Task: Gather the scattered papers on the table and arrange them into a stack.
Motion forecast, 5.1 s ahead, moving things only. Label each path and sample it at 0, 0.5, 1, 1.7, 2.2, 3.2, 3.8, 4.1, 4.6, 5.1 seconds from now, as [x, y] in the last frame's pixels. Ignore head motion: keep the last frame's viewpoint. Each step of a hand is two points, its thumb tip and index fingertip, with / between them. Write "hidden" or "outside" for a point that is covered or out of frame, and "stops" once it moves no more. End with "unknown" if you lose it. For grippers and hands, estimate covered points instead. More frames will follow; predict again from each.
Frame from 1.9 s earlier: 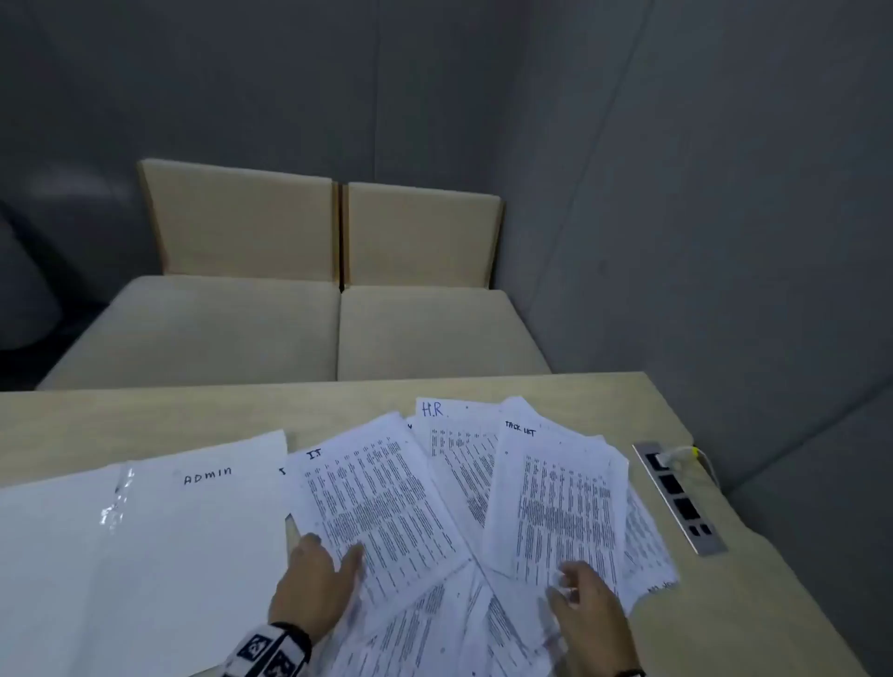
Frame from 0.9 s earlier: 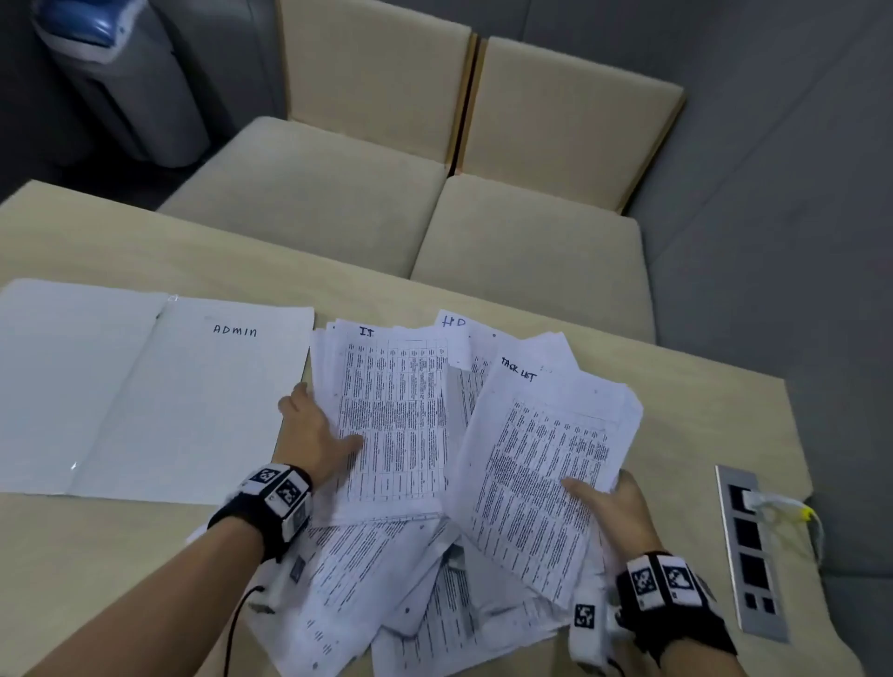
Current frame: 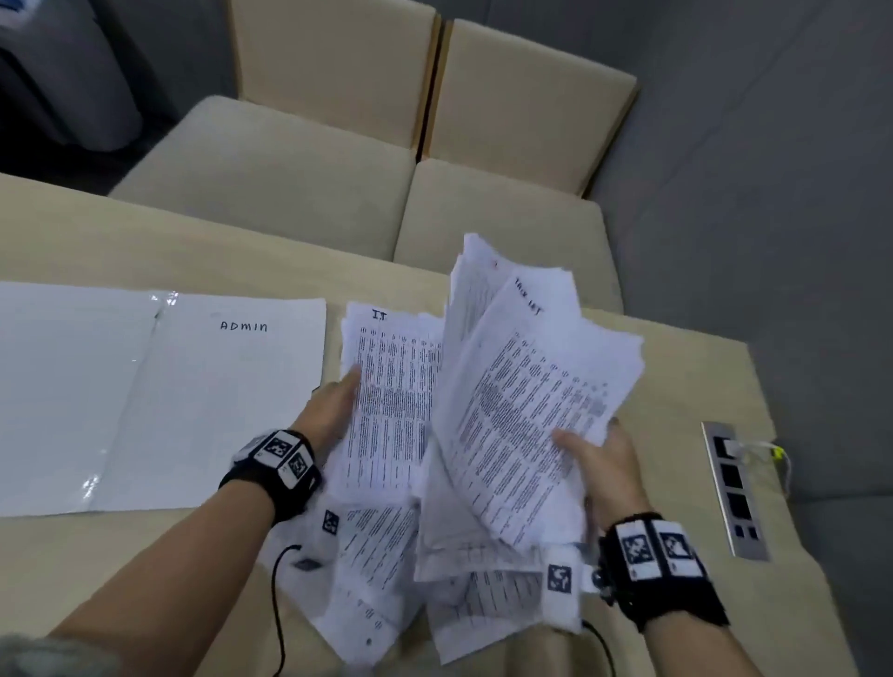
stack of printed papers: [481, 433] [446, 445] [453, 442] [487, 434] [503, 447] [561, 477] [522, 504] [578, 500] [490, 485] [525, 420]
left hand: [365, 362]/[365, 403] [395, 413]/[365, 390] [381, 396]/[341, 384] [444, 437]/[451, 422] [396, 432]/[365, 411] [528, 474]/[536, 446] [364, 443]/[356, 441] [358, 443]/[362, 423] [459, 462]/[418, 437] [443, 390]/[394, 384]
right hand: [552, 434]/[571, 417] [509, 435]/[504, 422] [534, 432]/[550, 437] [537, 434]/[545, 418] [569, 452]/[559, 437] [625, 479]/[589, 460] [581, 525]/[601, 523] [665, 501]/[646, 502] [525, 494]/[526, 473] [566, 409]/[573, 413]

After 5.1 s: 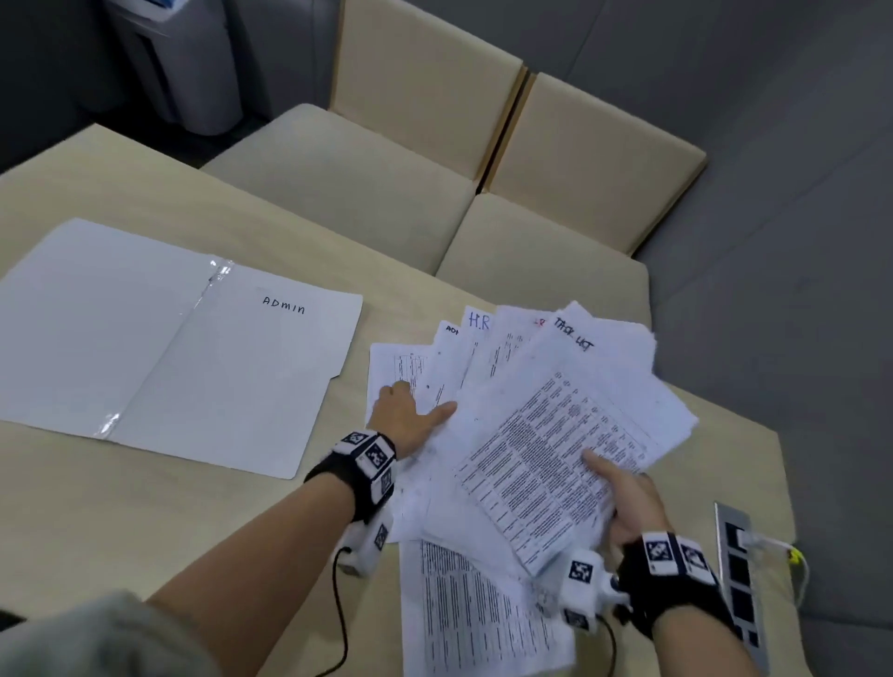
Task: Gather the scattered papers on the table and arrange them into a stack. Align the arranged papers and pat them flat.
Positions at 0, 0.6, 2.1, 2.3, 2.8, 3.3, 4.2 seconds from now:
stack of printed papers: [530, 454] [519, 441] [543, 348] [513, 385] [504, 365] [515, 366] [524, 358]
left hand: [454, 404]/[409, 390] [453, 432]/[446, 401] [468, 356]/[451, 298] [463, 356]/[450, 307] [472, 329]/[449, 274] [472, 345]/[462, 298] [485, 281]/[445, 255]
right hand: [573, 451]/[581, 459] [564, 445]/[565, 453] [543, 422]/[560, 389] [533, 422]/[539, 416] [563, 381]/[596, 351] [621, 356]/[628, 346] [527, 412]/[547, 389]

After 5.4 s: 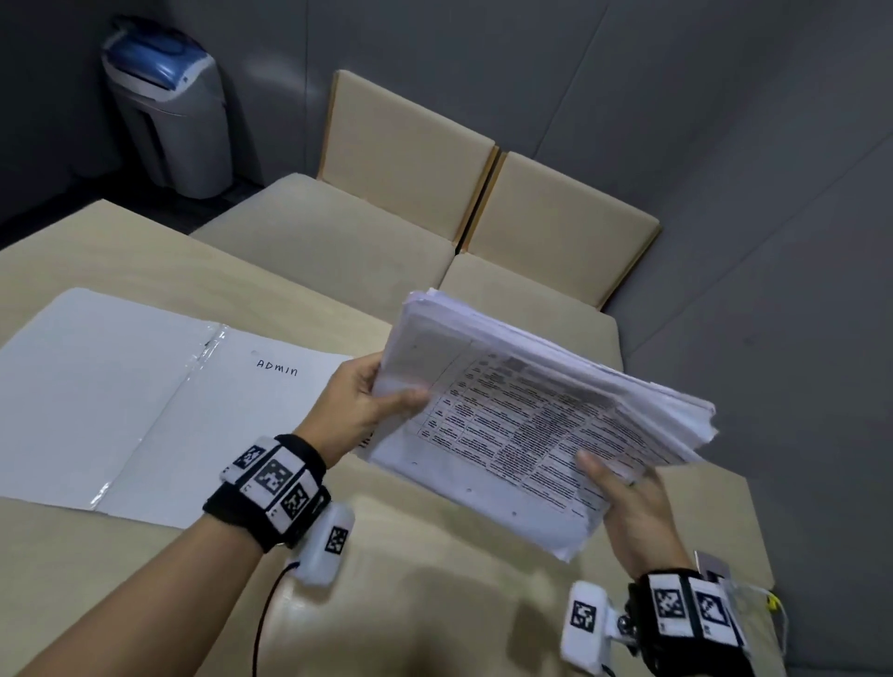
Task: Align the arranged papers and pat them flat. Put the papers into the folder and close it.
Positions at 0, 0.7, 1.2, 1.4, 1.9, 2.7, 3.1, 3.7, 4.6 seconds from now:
stack of printed papers: [530, 423] [471, 451] [458, 450] [452, 437] [481, 459] [282, 424] [266, 437] [303, 439] hidden
white ADMIN folder: [156, 413] [156, 413] [156, 413] [156, 413] [156, 413] [156, 413] [188, 425] [229, 412] [341, 463]
left hand: [428, 396]/[424, 377] [401, 435]/[406, 411] [415, 422]/[407, 405] [414, 409]/[415, 400] [436, 382]/[425, 358] [171, 401]/[161, 385] outside [72, 323]/[122, 330] [287, 453]/[250, 389]
right hand: [575, 453]/[585, 428] [551, 456]/[587, 399] [548, 463]/[556, 426] [495, 489]/[534, 430] [535, 467]/[529, 471] [339, 464]/[332, 446] [293, 463]/[323, 455] [325, 476]/[346, 441] [360, 454]/[361, 468]

